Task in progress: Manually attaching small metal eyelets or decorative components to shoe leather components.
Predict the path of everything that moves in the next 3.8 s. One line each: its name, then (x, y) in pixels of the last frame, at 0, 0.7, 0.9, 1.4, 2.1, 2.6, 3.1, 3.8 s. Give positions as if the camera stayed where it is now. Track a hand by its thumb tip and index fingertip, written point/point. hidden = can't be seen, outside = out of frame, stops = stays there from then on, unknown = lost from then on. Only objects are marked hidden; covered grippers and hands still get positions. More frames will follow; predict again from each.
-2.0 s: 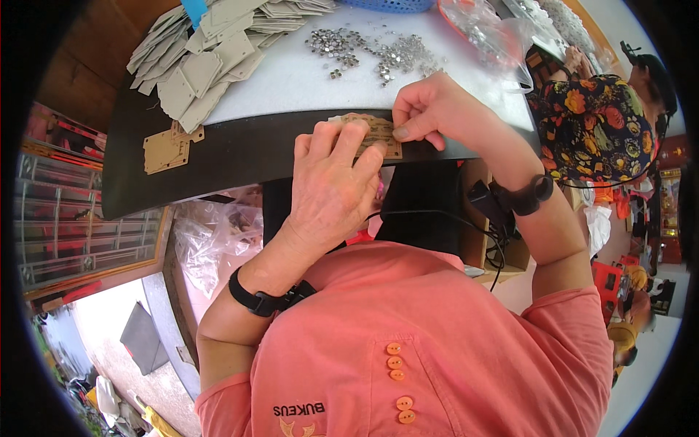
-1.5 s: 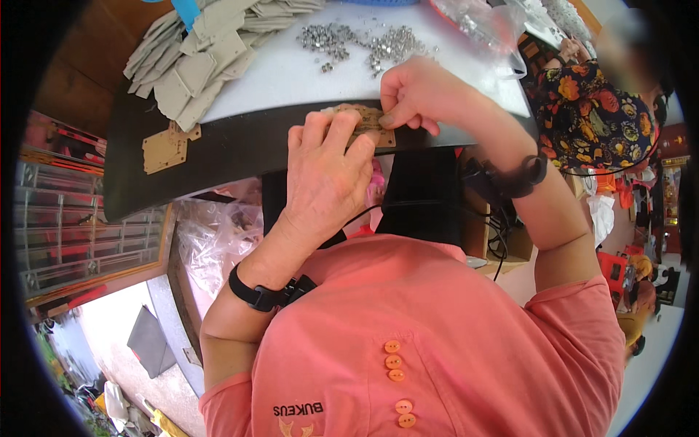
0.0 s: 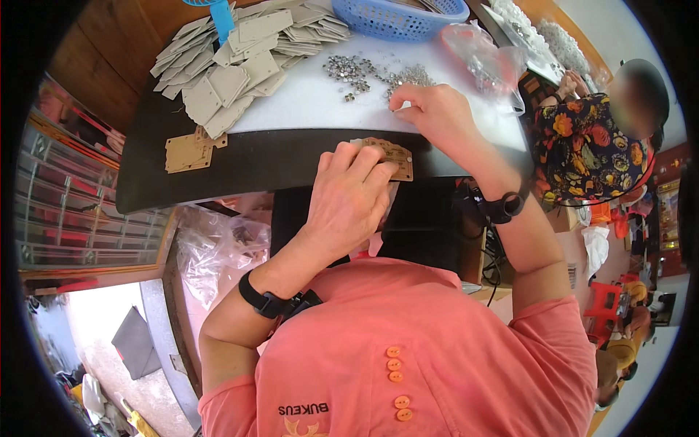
left hand: (385, 185)/(392, 171) (374, 190)/(385, 174) (375, 190)/(386, 173) (375, 194)/(389, 176) (375, 202)/(392, 178) (376, 208)/(391, 178) (374, 208)/(390, 179) (371, 204)/(389, 178)
right hand: (403, 109)/(400, 105) (408, 123)/(410, 122) (400, 148)/(401, 148) (400, 146)/(404, 147) (404, 149)/(409, 151) (404, 149)/(408, 151) (402, 147)/(406, 149) (408, 153)/(410, 150)

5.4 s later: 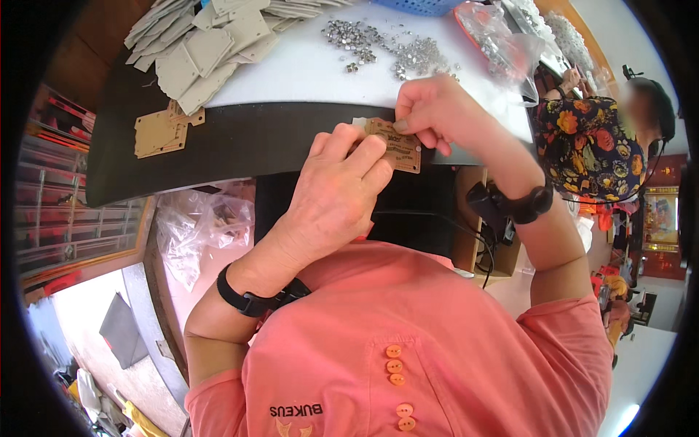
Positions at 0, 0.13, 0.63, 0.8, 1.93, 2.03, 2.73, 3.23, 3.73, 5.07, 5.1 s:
brown printed leather patch with backing: (393, 145) (393, 146) (420, 149) (420, 148) (424, 149) (423, 149) (423, 149) (424, 149) (424, 150) (432, 134) (440, 108)
left hand: (367, 182)/(389, 160) (366, 181)/(390, 160) (396, 180)/(415, 164) (397, 174)/(416, 161) (389, 174)/(416, 160) (388, 174)/(416, 160) (388, 173)/(412, 158) (388, 176)/(412, 161) (391, 176)/(414, 161) (393, 212)/(418, 177) (411, 253)/(441, 210)
right hand: (403, 125)/(411, 127) (405, 127)/(412, 129) (463, 101)/(460, 99) (463, 93)/(460, 91) (436, 85)/(435, 84) (436, 87)/(434, 87) (436, 90)/(435, 87) (433, 97)/(436, 91) (414, 127)/(414, 123) (450, 142)/(451, 132) (460, 119)/(461, 113)

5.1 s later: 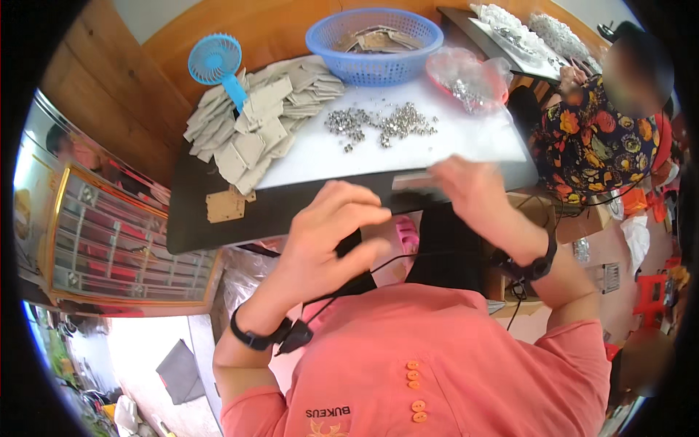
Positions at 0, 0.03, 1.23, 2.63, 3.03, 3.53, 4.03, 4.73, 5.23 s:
brown printed leather patch with backing: (419, 181) (419, 159) hidden hidden hidden hidden hidden hidden hidden
brown leather patch: (225, 206) (225, 206) (225, 206) (200, 214) (305, 225) (377, 187) (385, 192) (404, 206) (374, 198)
gray backing card with holes: hidden hidden hidden hidden hidden (237, 156) (220, 162) (365, 211) (365, 193)
left hand: (376, 246)/(384, 217) (382, 270)/(393, 235) outside (201, 210)/(198, 214) (287, 213)/(299, 219) (244, 159)/(214, 150) (222, 176)/(206, 135) (359, 219)/(364, 152) (364, 201)/(370, 156)
right hand: (437, 184)/(434, 176) (439, 162)/(438, 157) (392, 184)/(389, 178) (395, 191)/(395, 185) (335, 227)/(324, 191) (383, 185)/(377, 156) (391, 191)/(385, 161) (389, 180)/(375, 163) (392, 203)/(384, 173)

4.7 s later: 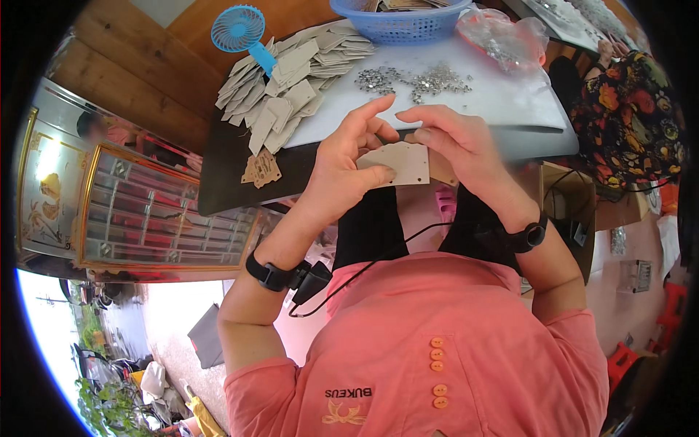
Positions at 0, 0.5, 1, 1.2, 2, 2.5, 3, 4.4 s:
brown leather patch: (435, 162) (406, 154) hidden hidden hidden hidden hidden (404, 153)
gray backing card with holes: (394, 165) (396, 148) (397, 145) (401, 151) (408, 147) (406, 142) (407, 147) (405, 157)
left hand: (389, 174)/(393, 106) (396, 157)/(400, 111) (384, 153)/(382, 107) (383, 153)/(387, 122) (380, 150)/(389, 132) (383, 145)/(391, 128) (386, 149)/(390, 136) (388, 163)/(381, 161)
right hand: (419, 134)/(404, 117) (424, 160)/(415, 127) (408, 156)/(403, 124) (421, 152)/(411, 125) (431, 151)/(426, 128) (423, 147)/(423, 128) (424, 148)/(426, 132) (421, 152)/(427, 143)

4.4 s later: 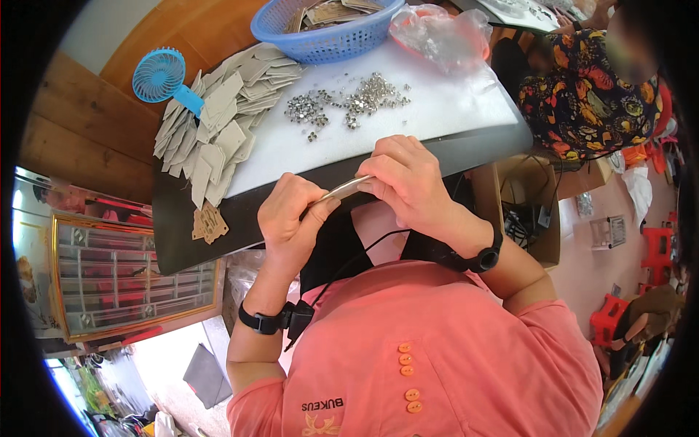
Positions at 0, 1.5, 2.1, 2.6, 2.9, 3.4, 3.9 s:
gray backing card with holes: (347, 189) (350, 170) (351, 172) (351, 171) (351, 171) (352, 168) (351, 173)
left hand: (332, 198)/(323, 198) (354, 173)/(351, 143) (353, 174)/(348, 143) (353, 173)/(347, 144) (352, 173)/(347, 143) (354, 170)/(349, 144) (357, 177)/(352, 152)
right hand: (364, 180)/(369, 171) (419, 119)/(403, 101) (423, 106)/(426, 99) (414, 124)/(408, 124) (422, 125)/(413, 124) (376, 153)/(376, 142) (368, 158)/(369, 149)

